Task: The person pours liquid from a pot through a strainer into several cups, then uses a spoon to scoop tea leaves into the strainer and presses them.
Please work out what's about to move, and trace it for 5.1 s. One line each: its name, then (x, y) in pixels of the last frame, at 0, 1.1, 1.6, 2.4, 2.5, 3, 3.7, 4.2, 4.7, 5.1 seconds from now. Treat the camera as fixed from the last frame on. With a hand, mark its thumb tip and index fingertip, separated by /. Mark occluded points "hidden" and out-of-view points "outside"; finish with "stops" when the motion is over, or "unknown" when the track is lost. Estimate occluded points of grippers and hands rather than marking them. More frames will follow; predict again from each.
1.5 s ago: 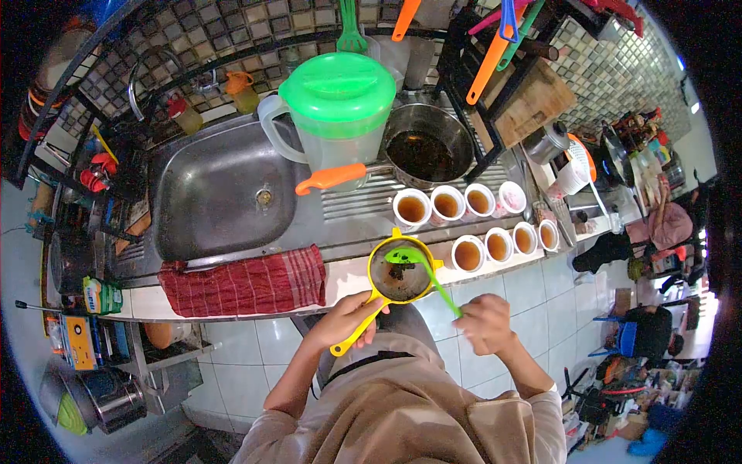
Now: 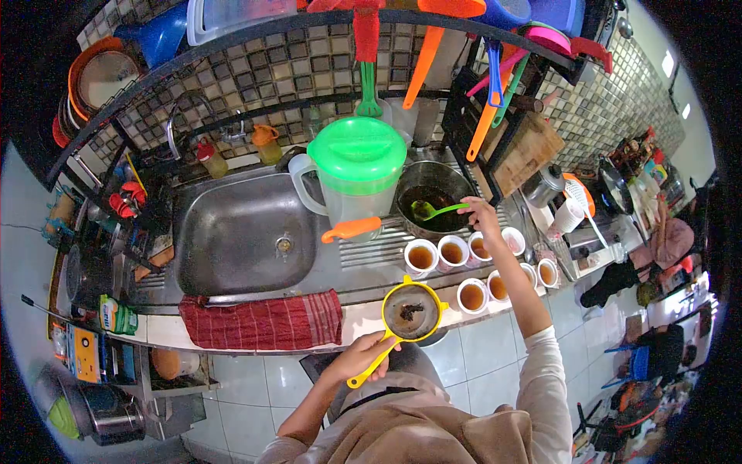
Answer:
green plastic ladle: (437, 212) (449, 211) (448, 210) (467, 207) (469, 209) (461, 226) (455, 247) (433, 299) (419, 303) (463, 225)
right hand: (472, 204)/(463, 199) (475, 203)/(468, 202) (482, 204)/(473, 200) (516, 192)/(506, 192) (521, 192)/(510, 192) (516, 204)/(504, 206) (517, 223)/(503, 229) (476, 290)/(468, 292) (451, 352)/(445, 338) (507, 253)/(497, 250)

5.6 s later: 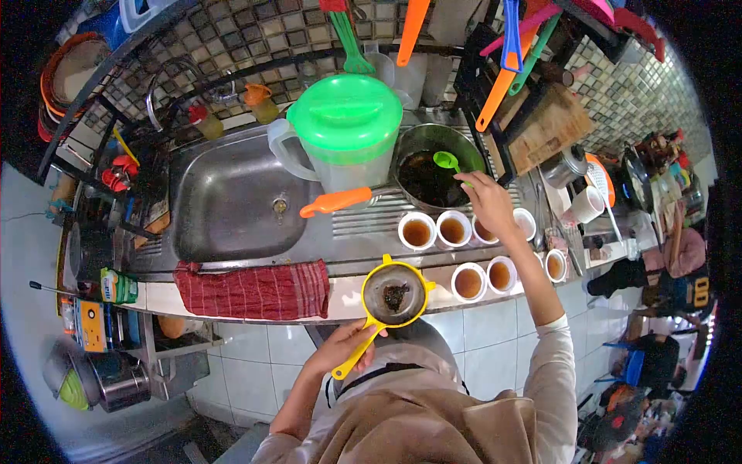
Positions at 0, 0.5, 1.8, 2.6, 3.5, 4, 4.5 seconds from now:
green plastic ladle: (454, 166) (446, 183) (451, 181) (453, 181) (455, 179) (452, 192) (436, 224)
left hand: (373, 326)/(383, 334) (384, 330)/(393, 336) (397, 326)/(396, 342) (393, 332)/(392, 349) stops
right hand: (467, 187)/(461, 178) (468, 181)/(462, 178) (492, 165)/(482, 166) (508, 161)/(493, 162) (511, 160)/(496, 163) (514, 167)/(499, 170) (510, 191)/(495, 196)

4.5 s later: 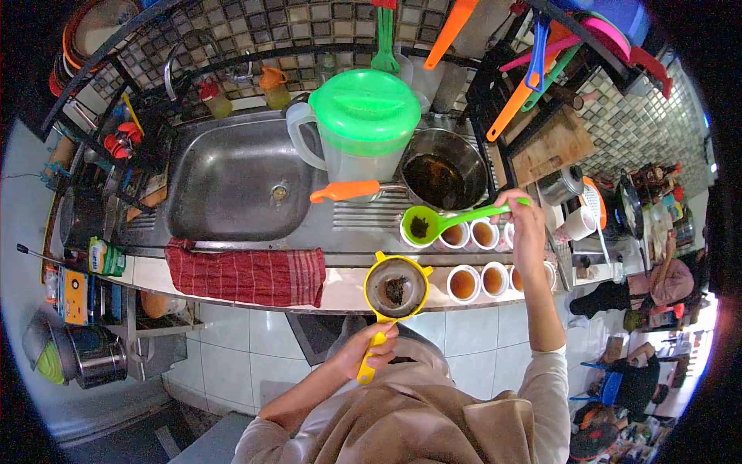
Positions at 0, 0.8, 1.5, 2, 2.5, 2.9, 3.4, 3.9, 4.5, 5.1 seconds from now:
green plastic ladle: (444, 222) (421, 272) (422, 278) (409, 284) (405, 292) (452, 228) (456, 184) (465, 175) (457, 182) (456, 180)
right hand: (516, 197)/(501, 201) (464, 261)/(454, 267) (452, 296)/(446, 290) (432, 354)/(432, 329) (435, 360)/(431, 339) (509, 275)/(492, 260) (473, 198)/(468, 191) (479, 184)/(476, 178) (478, 176)/(477, 175) (490, 174)/(482, 173)

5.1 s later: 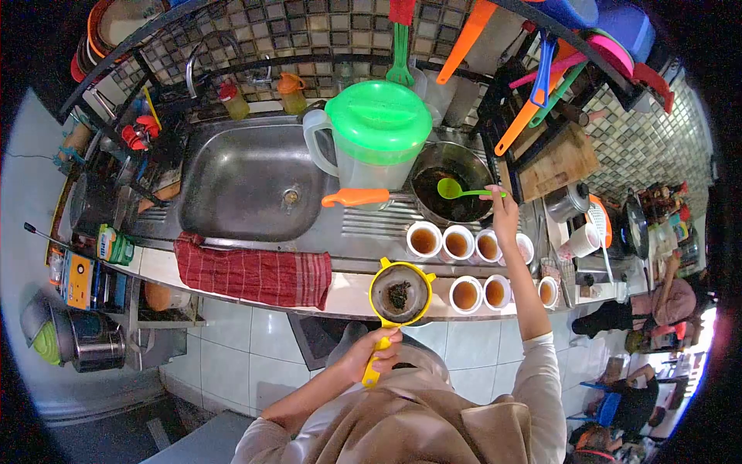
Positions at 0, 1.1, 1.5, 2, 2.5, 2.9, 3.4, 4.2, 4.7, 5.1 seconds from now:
green plastic ladle: (464, 193) (470, 198) (475, 193) (476, 192) (479, 189) (477, 196) (440, 265) (421, 283) (420, 285) (415, 279)
right hand: (497, 188)/(489, 187) (516, 192)/(505, 192) (521, 187)/(509, 187) (522, 186)/(510, 186) (530, 183)/(517, 182) (540, 188)/(525, 188) (514, 240)/(498, 248) (451, 306)/(447, 300) (447, 321)/(441, 329) (475, 293)/(465, 311)

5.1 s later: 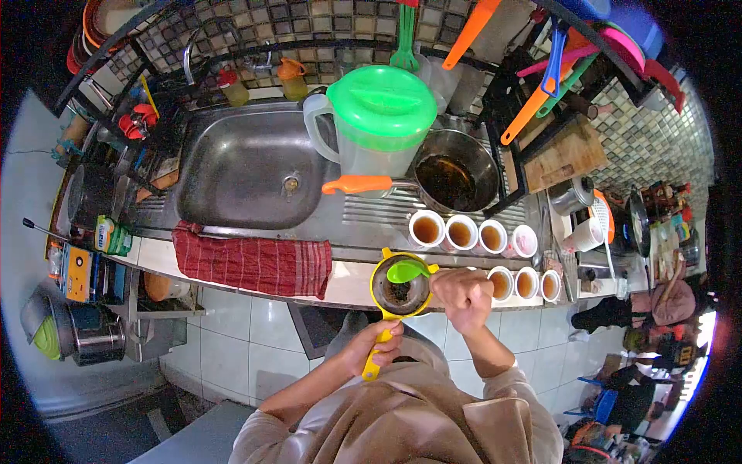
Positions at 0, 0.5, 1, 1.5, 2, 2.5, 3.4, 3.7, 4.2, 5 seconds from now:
green plastic ladle: (419, 270) (396, 281) (388, 282) (402, 277) (389, 290) (396, 279) (397, 292) (397, 296) (405, 284) (396, 287)
right hand: (481, 286)/(470, 304) (407, 282)/(421, 291) (386, 268)/(390, 285) (438, 243)/(447, 270) (370, 268)/(388, 285) (413, 236)/(421, 265) (386, 297)/(387, 302) (381, 280)/(396, 291) (432, 254)/(432, 281) (393, 250)/(404, 277)

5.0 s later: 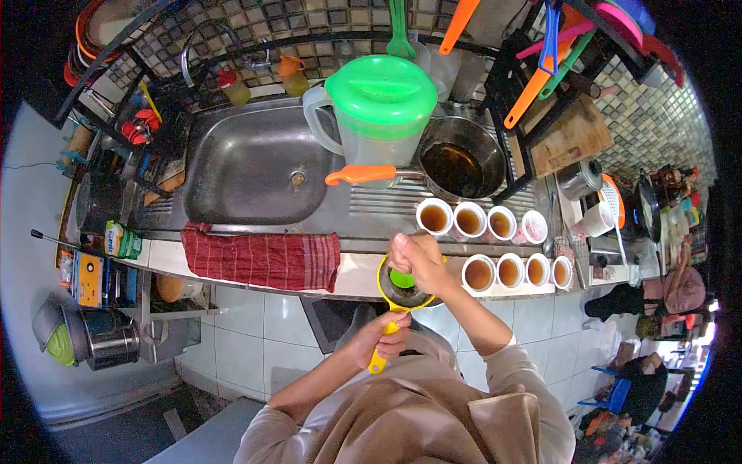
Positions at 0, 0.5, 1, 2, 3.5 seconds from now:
right hand: (397, 238)/(410, 266) (441, 209)/(446, 248) (398, 254)/(422, 277) (439, 217)/(444, 254) (445, 225)/(443, 258)

